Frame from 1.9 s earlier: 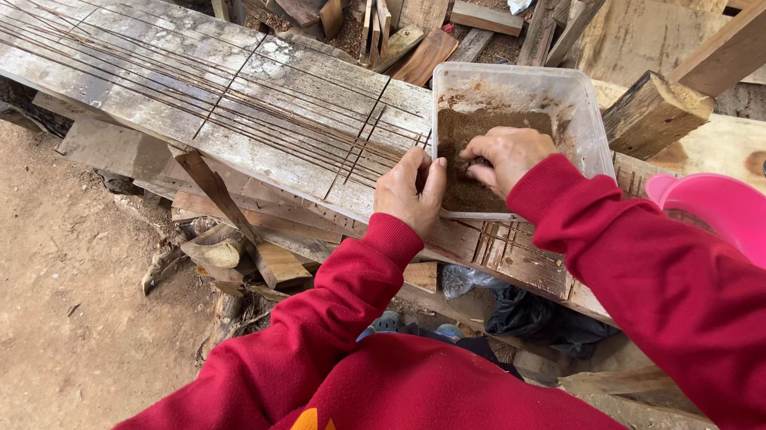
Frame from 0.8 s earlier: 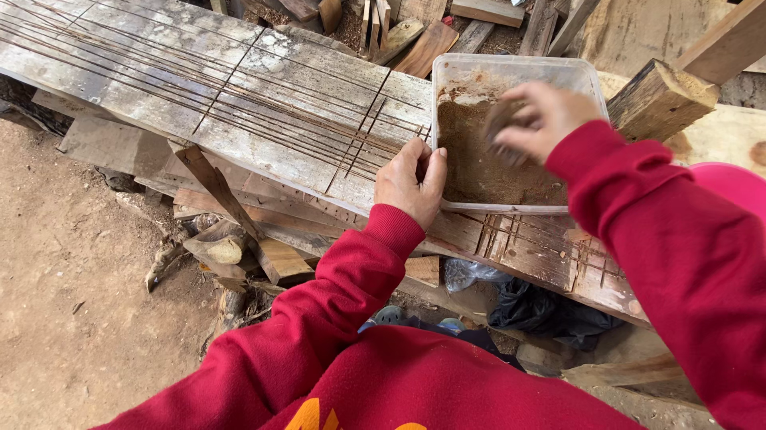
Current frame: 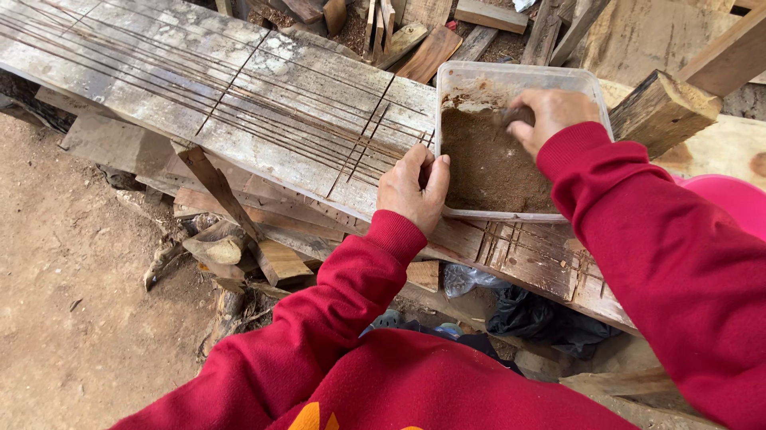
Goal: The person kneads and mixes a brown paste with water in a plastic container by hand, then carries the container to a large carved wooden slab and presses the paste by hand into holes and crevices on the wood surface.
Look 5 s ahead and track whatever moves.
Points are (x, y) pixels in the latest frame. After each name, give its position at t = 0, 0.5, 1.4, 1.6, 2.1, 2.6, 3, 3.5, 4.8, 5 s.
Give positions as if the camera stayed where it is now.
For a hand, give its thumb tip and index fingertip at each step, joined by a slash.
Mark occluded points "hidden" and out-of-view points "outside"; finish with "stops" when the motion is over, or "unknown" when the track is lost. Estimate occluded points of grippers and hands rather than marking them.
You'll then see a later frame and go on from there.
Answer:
small paste-covered wad: (515, 122) (493, 135) (455, 144) (454, 134) (458, 148) (463, 159) (474, 129) (468, 173) (457, 170) (464, 166)
right hand: (509, 126)/(509, 115) (489, 148)/(494, 134) (455, 147)/(462, 136) (468, 162)/(458, 149) (474, 146)/(474, 130) (464, 170)/(462, 144) (470, 143)/(482, 126) (487, 172)/(455, 150) (495, 193)/(443, 176) (482, 148)/(459, 133)

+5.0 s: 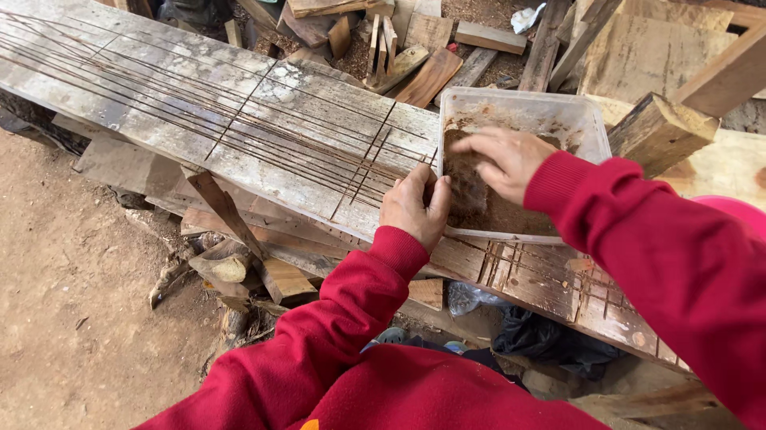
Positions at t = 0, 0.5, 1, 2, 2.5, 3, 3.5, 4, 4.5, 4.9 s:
small paste-covered wad: (467, 185) (474, 168) (471, 170) (476, 169) (478, 173) (465, 184) (471, 169) (473, 168) (466, 183) (469, 183)
right hand: (484, 167)/(461, 153) (481, 159)/(477, 124) (527, 184)/(472, 158) (501, 180)/(473, 151) (487, 161)/(498, 131) (494, 201)/(458, 169) (523, 180)/(489, 168) (517, 164)/(483, 149) (520, 205)/(480, 184) (481, 195)/(492, 171)

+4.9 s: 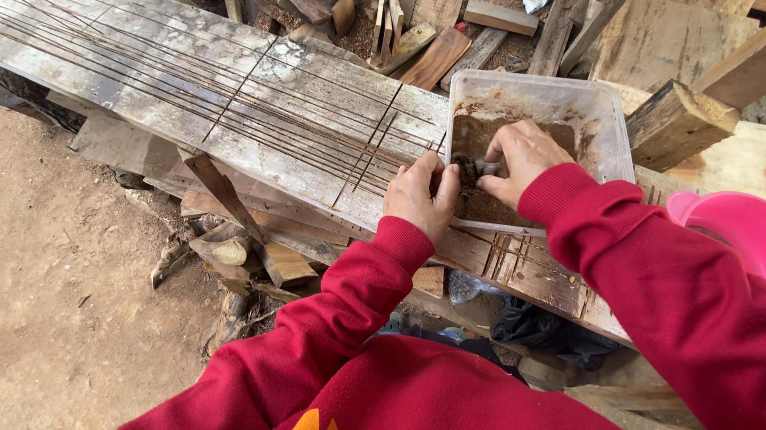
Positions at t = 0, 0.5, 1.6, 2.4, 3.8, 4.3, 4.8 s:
small paste-covered wad: (474, 171) (524, 162) (536, 173) (509, 210) (470, 199) (478, 177) (469, 191)
right hand: (486, 183)/(498, 159) (560, 158)/(542, 154) (535, 176)/(542, 151) (525, 211)/(501, 192) (464, 202)/(466, 190) (502, 151)/(487, 148) (468, 203)/(467, 179)

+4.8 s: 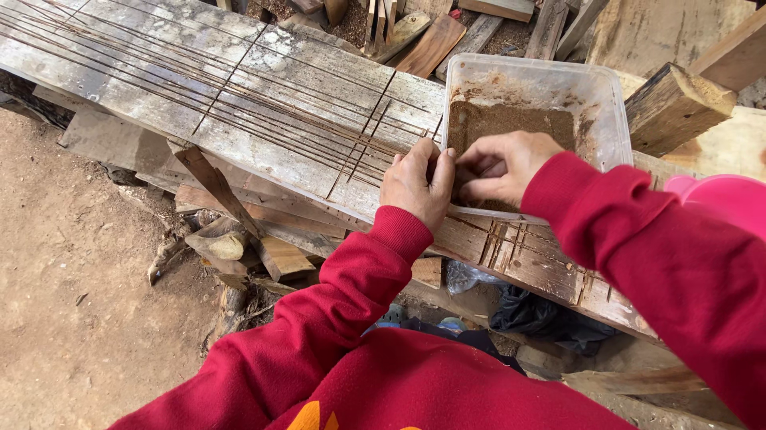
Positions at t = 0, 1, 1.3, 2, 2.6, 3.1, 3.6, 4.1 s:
small paste-covered wad: (466, 179) (466, 174) (464, 156) (464, 164) (465, 172) (459, 187) (462, 173) (460, 180)
right hand: (465, 192)/(463, 167) (467, 184)/(466, 161) (491, 156)/(480, 131) (477, 152)/(480, 123) (466, 148)/(457, 118) (466, 189)/(468, 176) (488, 146)/(476, 141) (462, 186)/(456, 169)

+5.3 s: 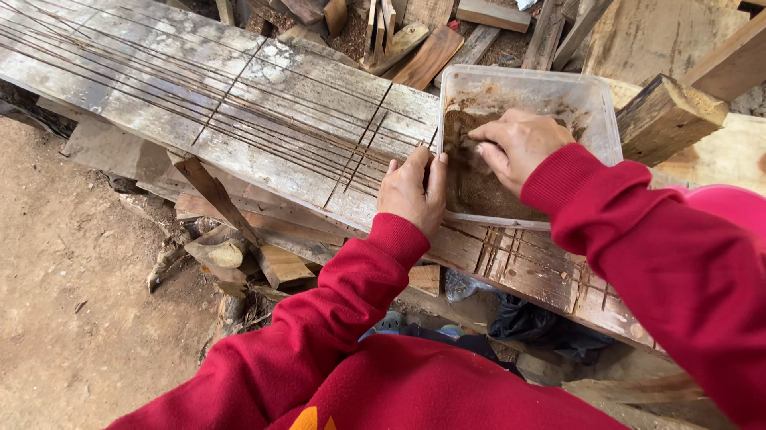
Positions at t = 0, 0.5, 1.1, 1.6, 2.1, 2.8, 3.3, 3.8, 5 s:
clear plastic container of brown paste: (529, 146) (528, 146) (527, 145) (530, 141) (545, 102) (524, 114) (505, 153) stops
small paste-covered wad: (470, 158) (460, 162) (460, 191) (475, 159) (475, 159) (475, 159) (473, 170) (471, 181) (470, 193)
left hand: (441, 156)/(433, 172) (441, 155)/(431, 170) (441, 153)/(431, 173) (442, 159)/(432, 176) (435, 111)/(428, 136) (408, 110)/(404, 148) (427, 144)/(413, 167) stops
right hand: (479, 145)/(475, 132) (460, 171)/(461, 152) (466, 198)/(461, 183) (538, 118)/(536, 101) (633, 92)/(647, 85) (600, 109)/(610, 100) (540, 194)/(534, 151) (483, 186)/(474, 167) (470, 215)/(451, 174)

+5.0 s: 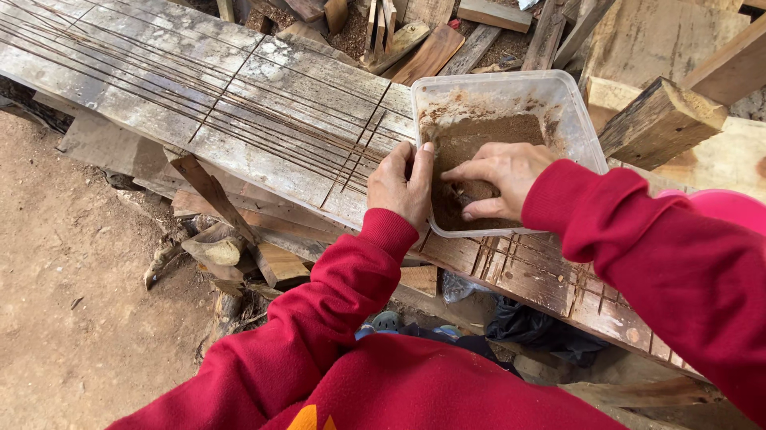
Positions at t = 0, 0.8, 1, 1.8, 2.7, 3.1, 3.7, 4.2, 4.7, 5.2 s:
small paste-covered wad: (468, 193) (472, 189) (453, 204) (472, 166) (474, 191) (475, 152) (460, 172) (464, 168) (471, 176) (461, 192)
right hand: (469, 215)/(450, 174) (471, 193)/(455, 168) (459, 208)/(450, 190) (467, 183)/(466, 156) (464, 192)/(466, 173) (475, 165)/(466, 132) (459, 182)/(456, 160) (468, 185)/(447, 157) (489, 176)/(462, 153) (468, 191)/(460, 173)

